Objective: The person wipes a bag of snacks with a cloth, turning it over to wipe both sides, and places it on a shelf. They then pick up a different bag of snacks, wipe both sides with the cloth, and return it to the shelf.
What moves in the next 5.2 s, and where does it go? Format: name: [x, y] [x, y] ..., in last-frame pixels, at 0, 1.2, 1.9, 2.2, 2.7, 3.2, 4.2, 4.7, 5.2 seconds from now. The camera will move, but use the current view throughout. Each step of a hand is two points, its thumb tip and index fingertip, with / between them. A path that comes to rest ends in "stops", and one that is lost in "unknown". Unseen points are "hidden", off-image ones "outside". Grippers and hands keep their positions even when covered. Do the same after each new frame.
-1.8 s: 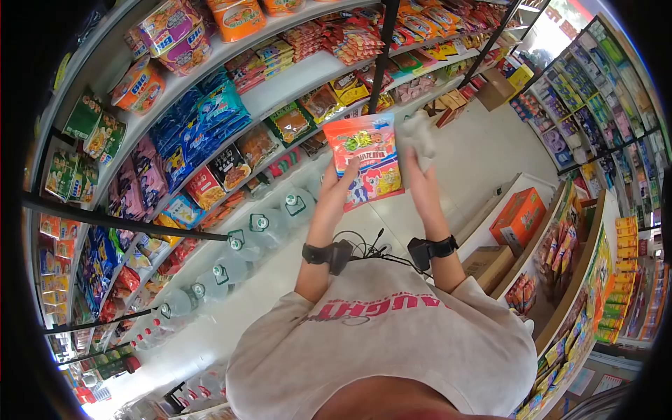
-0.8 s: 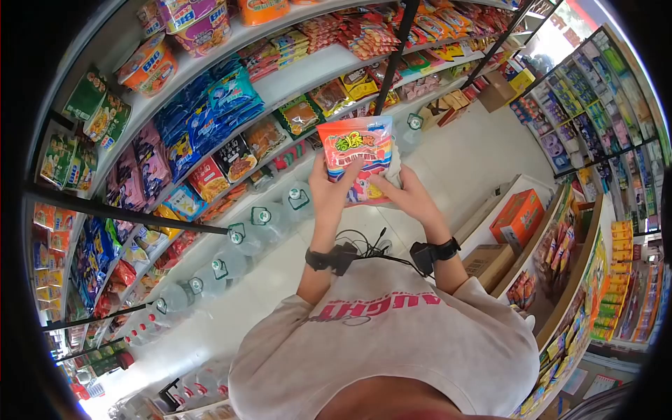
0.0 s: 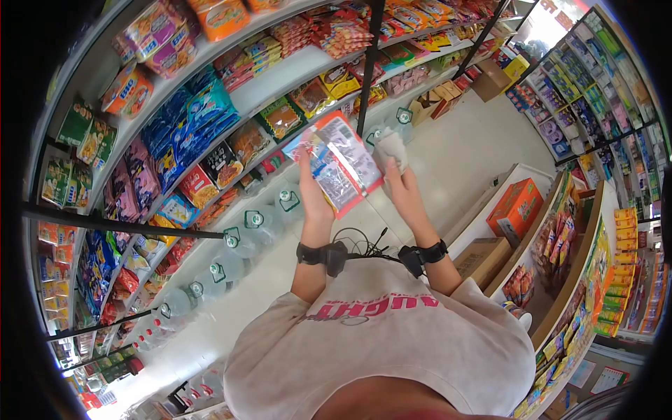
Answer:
pink snack bag: [336, 164] [475, 162] [509, 215] [538, 233] [555, 309] [530, 268] [561, 253] [558, 239] [558, 239]
grey cloth: [392, 149] [515, 164] [547, 240] [545, 281] [540, 342] [531, 295] [552, 260] [560, 251] [511, 204]
left hand: [301, 150]/[320, 139] [492, 149]/[496, 152] [512, 207]/[511, 206] [543, 227]/[541, 230] [551, 313]/[558, 306] [533, 262]/[529, 258] [521, 218]/[516, 219] [482, 182]/[478, 184] [476, 180]/[474, 178]
right hand: [381, 167]/[379, 152] [509, 167]/[520, 154] [542, 231]/[544, 230] [543, 277]/[545, 270] [542, 334]/[543, 332] [533, 289]/[532, 282] [561, 260]/[561, 260] [568, 251]/[566, 250] [525, 201]/[512, 192]

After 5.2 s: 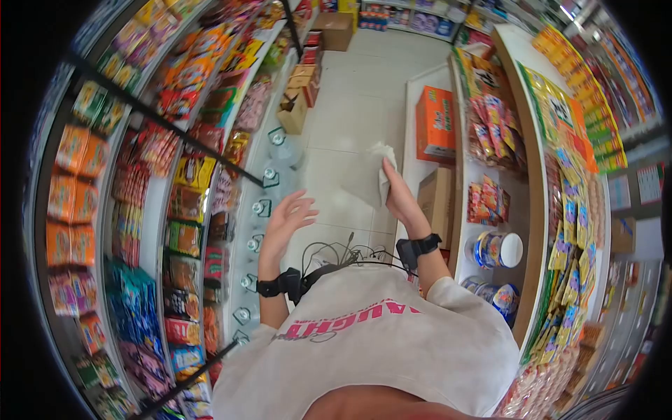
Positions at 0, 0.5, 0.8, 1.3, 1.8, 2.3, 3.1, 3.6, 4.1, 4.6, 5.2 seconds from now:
grey cloth: [376, 174] [234, 209] [218, 203] [211, 169] [184, 195] [123, 224] [129, 239] [142, 227] [133, 215] [240, 144] [314, 138]
yellow snack bag: hidden hidden hidden hidden hidden hidden hidden [140, 241] [142, 213] [229, 195] [274, 183]
left hand: [304, 203]/[308, 195] [213, 214]/[220, 216] [202, 209]/[208, 211] [192, 184]/[198, 187] [146, 234]/[149, 229] [129, 252]/[131, 245] [133, 250]/[140, 238] [129, 243]/[135, 233] [140, 218]/[144, 208] [209, 180]/[224, 177] [245, 167]/[257, 166]
right hand: [386, 159]/[369, 158] [239, 189]/[236, 190] [217, 197]/[220, 189] [209, 168]/[210, 165] [182, 196]/[184, 193] [121, 227]/[125, 220] [131, 233]/[125, 231] [140, 225]/[144, 222] [144, 226]/[132, 211] [233, 154]/[238, 144] [311, 134]/[312, 129]

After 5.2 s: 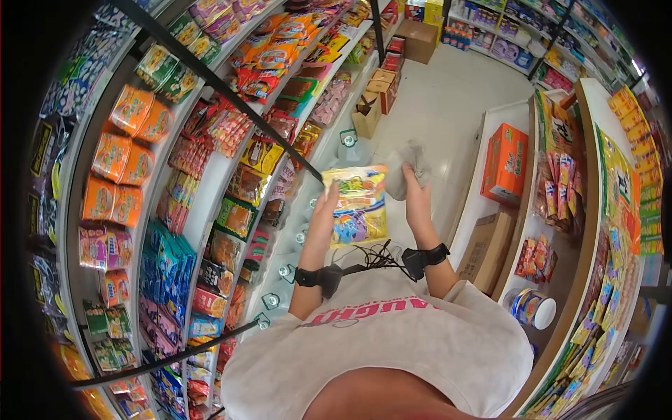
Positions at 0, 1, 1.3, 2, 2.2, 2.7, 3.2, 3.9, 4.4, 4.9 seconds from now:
grey cloth: [405, 170] [269, 201] [275, 210] [303, 226] [384, 209] [450, 232] [442, 232] [376, 225] [404, 216] [437, 217]
yellow snack bag: [356, 206] [254, 207] [249, 204] [298, 188] [340, 202] [409, 210] [391, 231] [378, 205] [382, 228] [392, 208]
left hand: [331, 184]/[341, 182] [236, 190]/[251, 182] [229, 188]/[243, 180] [270, 178]/[291, 164] [304, 185]/[336, 169] [400, 199]/[402, 181] [391, 224]/[383, 192] [368, 214]/[385, 198] [390, 211]/[403, 213] [378, 190]/[371, 159]
right hand: [404, 167]/[403, 158] [268, 210]/[266, 181] [266, 221]/[274, 206] [314, 247]/[295, 220] [372, 221]/[379, 198] [446, 236]/[448, 224] [427, 226]/[423, 216] [365, 235]/[381, 205] [399, 219]/[421, 192] [413, 218]/[424, 208]

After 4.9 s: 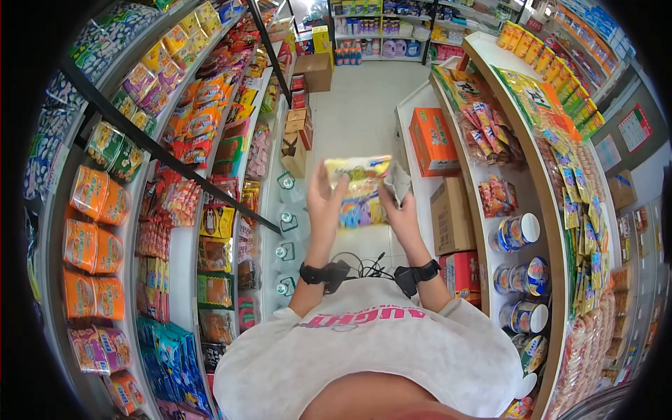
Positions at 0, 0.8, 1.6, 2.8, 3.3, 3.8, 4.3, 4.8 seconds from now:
grey cloth: [396, 184] [316, 202] [377, 192] [450, 174] [427, 142] [448, 140] [532, 180] [579, 192]
yellow snack bag: [358, 191] [346, 229] [326, 192] [382, 176] [386, 137] [410, 139] [492, 151] [559, 164]
left hand: [341, 176]/[325, 159] [319, 213]/[341, 207] [296, 191]/[312, 172] [418, 168]/[409, 162] [385, 141]/[387, 142] [407, 135]/[407, 136] [504, 153]/[504, 151] [566, 155]/[565, 150]
right hand: [378, 192]/[382, 183] [317, 210]/[312, 192] [362, 212]/[362, 197] [439, 181]/[433, 179] [409, 146]/[411, 138] [430, 140]/[436, 138] [517, 172]/[529, 169] [575, 181]/[578, 182]

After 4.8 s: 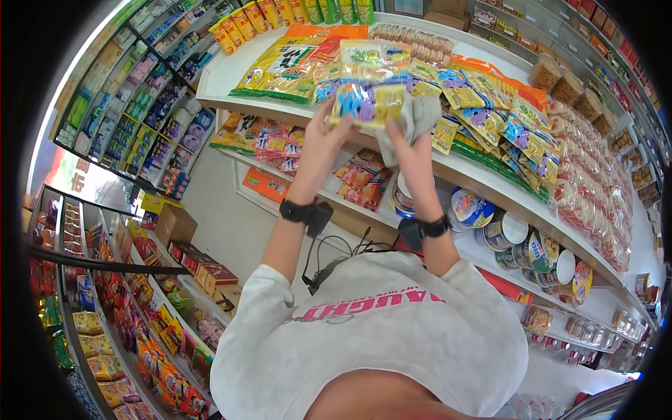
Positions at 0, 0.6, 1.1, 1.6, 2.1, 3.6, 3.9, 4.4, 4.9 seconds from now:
grey cloth: [413, 122] [344, 161] [232, 309] [224, 333] [250, 334] outside outside outside outside
yellow snack bag: [373, 84] [389, 76] [389, 76] hidden hidden hidden hidden hidden hidden
left hand: [349, 116]/[345, 100] [242, 230]/[253, 222] [228, 326]/[223, 318] [218, 352]/[216, 347] [256, 352]/[253, 348] outside outside outside outside
right hand: [393, 122]/[400, 107] [343, 163]/[347, 151] [223, 302]/[225, 297] [217, 326]/[215, 313] [242, 332]/[242, 327] outside outside outside outside

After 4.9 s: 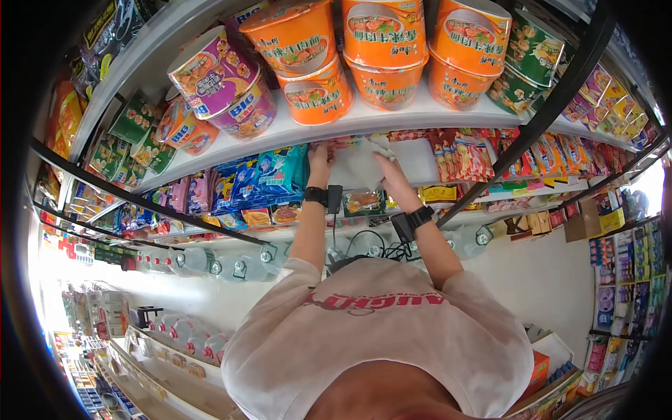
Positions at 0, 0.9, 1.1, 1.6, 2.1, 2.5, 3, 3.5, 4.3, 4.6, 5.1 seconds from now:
grey cloth: [365, 161] [363, 196] [377, 199] [410, 225] [457, 292] [425, 366] [427, 378] [380, 370] [400, 388] [437, 381] [397, 385]
pink snack bag: [323, 148] [355, 163] [362, 170] [354, 205] [419, 299] [445, 350] [402, 369] [422, 317] [438, 349] [409, 371] [414, 323]
left hand: [326, 137]/[331, 143] [342, 178]/[347, 183] [304, 175]/[327, 169] [342, 191]/[351, 182] [430, 278]/[442, 276] [432, 329]/[452, 327] [419, 354]/[439, 353] [394, 292]/[423, 299] [422, 360]/[444, 334] [422, 360]/[444, 361] [391, 305]/[420, 309]
right hand: [376, 155]/[373, 148] [369, 172]/[368, 164] [370, 182]/[376, 173] [418, 224]/[420, 216] [450, 295]/[467, 280] [420, 366]/[440, 353] [412, 382]/[431, 370] [365, 377]/[374, 365] [392, 381]/[416, 385] [427, 378]/[448, 371] [386, 379]/[398, 375]

